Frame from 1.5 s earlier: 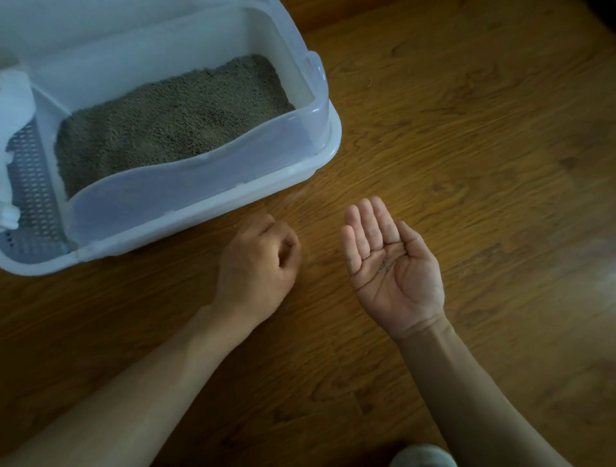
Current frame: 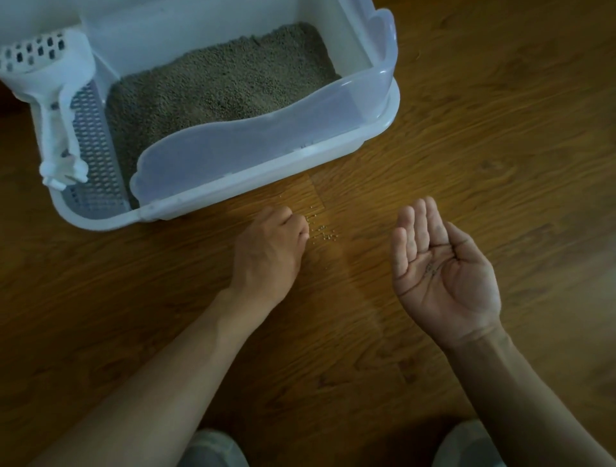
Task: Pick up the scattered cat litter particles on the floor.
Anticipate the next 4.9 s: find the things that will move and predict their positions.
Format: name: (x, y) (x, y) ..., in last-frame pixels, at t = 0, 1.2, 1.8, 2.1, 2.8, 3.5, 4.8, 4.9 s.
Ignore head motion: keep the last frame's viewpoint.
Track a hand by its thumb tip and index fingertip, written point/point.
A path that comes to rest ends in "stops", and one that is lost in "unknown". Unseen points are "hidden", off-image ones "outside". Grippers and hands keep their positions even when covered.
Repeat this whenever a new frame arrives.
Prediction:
bunch of gray cat litter granules: (430, 269) (420, 264) (418, 280) (418, 276) (420, 264) stops
left hand: (305, 232)/(303, 238) (306, 242)/(303, 241) (305, 221)/(302, 228) (325, 226)/(323, 229) (323, 234)/(319, 223) (327, 221)/(321, 223) (334, 220)/(328, 223) (355, 220)/(347, 223)
right hand: (424, 233)/(384, 213) (415, 225)/(374, 209) (415, 246)/(375, 227) (422, 240)/(398, 219) (419, 233)/(383, 213) (424, 234)/(401, 212) (421, 232)/(384, 212) (418, 230)/(382, 210)

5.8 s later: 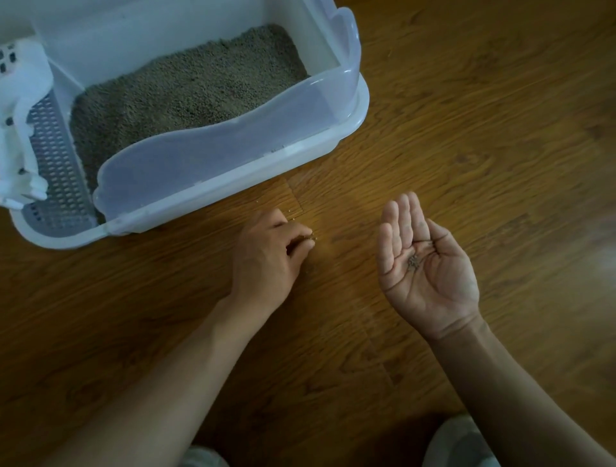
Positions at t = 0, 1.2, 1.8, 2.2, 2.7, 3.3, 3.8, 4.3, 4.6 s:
bunch of gray cat litter granules: (413, 262) (418, 257) (412, 261) (396, 264) (401, 266) (392, 271) (397, 272) stops
left hand: (312, 240)/(308, 231) (308, 248)/(303, 235) (324, 225)/(318, 234) (374, 258)/(368, 256) (278, 230)/(275, 214) (318, 242)/(318, 246) (287, 236)/(279, 228) (305, 235)/(293, 227) (303, 222)/(297, 230)
right hand: (408, 229)/(371, 212) (416, 227)/(387, 207) (413, 232)/(388, 210) (394, 233)/(356, 217) (398, 235)/(358, 218) (395, 235)/(367, 215) (392, 238)/(356, 222) (399, 241)/(366, 222) (401, 239)/(373, 220)

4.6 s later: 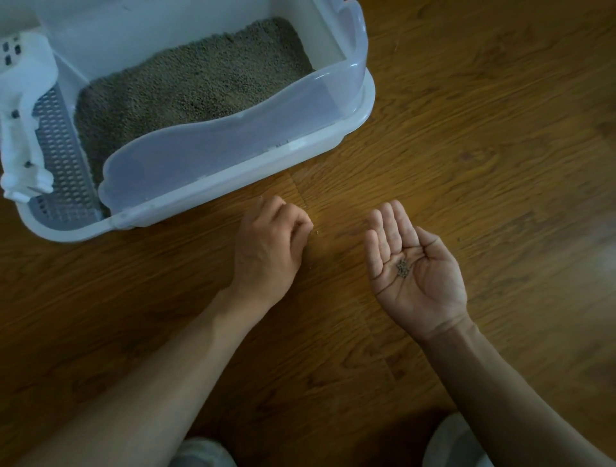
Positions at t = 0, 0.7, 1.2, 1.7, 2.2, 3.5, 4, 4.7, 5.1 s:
bunch of gray cat litter granules: (402, 268) (410, 260) (407, 266) (405, 263) (395, 251) (400, 248) (360, 240) (389, 252) (380, 250)
left hand: (307, 218)/(301, 226) (295, 229)/(284, 216) (284, 227)/(291, 220) (292, 224)/(295, 218) (329, 209)/(329, 202) (265, 254)/(270, 249) (241, 254)/(240, 244) (263, 236)/(262, 241) (372, 260)/(367, 259)
right hand: (405, 235)/(378, 216) (410, 228)/(374, 209) (405, 233)/(369, 215) (410, 227)/(381, 206) (403, 204)/(369, 181) (416, 197)/(386, 170) (363, 191)/(326, 171) (390, 212)/(358, 191) (370, 217)/(329, 201)

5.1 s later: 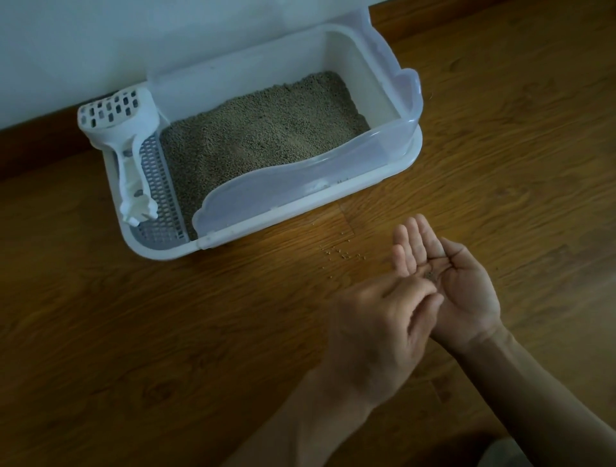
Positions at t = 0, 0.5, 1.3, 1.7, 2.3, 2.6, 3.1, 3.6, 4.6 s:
bunch of gray cat litter granules: (431, 276) (436, 285) (442, 277) (443, 280) (444, 281) (439, 285) (458, 278) (459, 280) (453, 275)
left hand: (438, 286)/(430, 285) (322, 270)/(318, 262) (356, 272)/(352, 270) (329, 279)/(326, 275) (331, 269)/(329, 272) (425, 264)/(414, 273) (354, 286)/(349, 279) (361, 280)/(362, 285) (325, 254)/(323, 244)
right hand: (421, 247)/(383, 231) (429, 253)/(388, 235) (434, 250)/(397, 231) (435, 249)/(404, 231) (454, 243)/(438, 223) (432, 250)/(402, 231) (449, 248)/(415, 229) (457, 248)/(433, 227) (457, 239)/(438, 218)

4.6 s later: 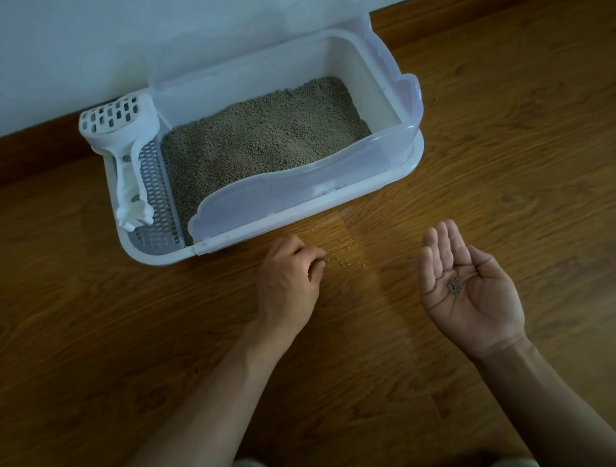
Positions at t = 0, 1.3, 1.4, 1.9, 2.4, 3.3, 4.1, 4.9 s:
left hand: (323, 261)/(321, 251) (456, 280)/(451, 288) (459, 280)/(452, 290) (332, 257)/(333, 246) (335, 246)/(334, 251) (434, 278)/(436, 274) (345, 253)/(341, 257) (358, 259)/(351, 250)
right hand: (458, 249)/(438, 226) (442, 262)/(403, 245) (445, 257)/(404, 240) (448, 254)/(420, 234) (461, 254)/(442, 232) (447, 260)/(414, 240) (465, 252)/(450, 230) (467, 251)/(452, 228)

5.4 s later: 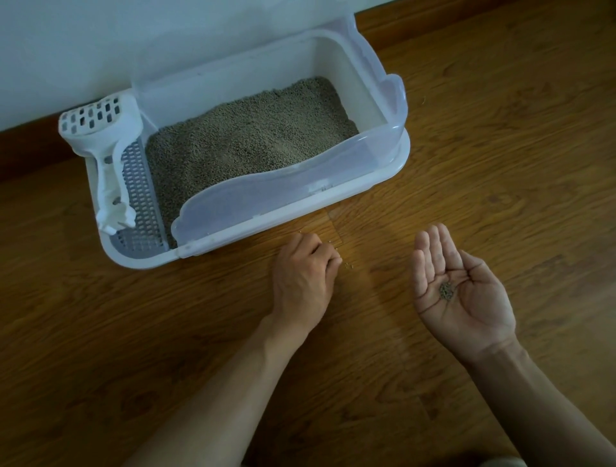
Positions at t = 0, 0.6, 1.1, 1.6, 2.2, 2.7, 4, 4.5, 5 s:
left hand: (339, 256)/(332, 262) (465, 286)/(446, 287) (430, 270)/(415, 278) (337, 250)/(334, 247) (437, 276)/(422, 279) (335, 241)/(331, 233) (347, 267)/(340, 256) (367, 257)/(360, 262) (371, 269)/(365, 267)
right hand: (452, 251)/(436, 230) (434, 261)/(406, 241) (442, 256)/(418, 234) (456, 248)/(440, 228) (435, 258)/(399, 238) (454, 254)/(438, 231) (456, 253)/(442, 231) (456, 255)/(439, 232) (461, 255)/(447, 231)

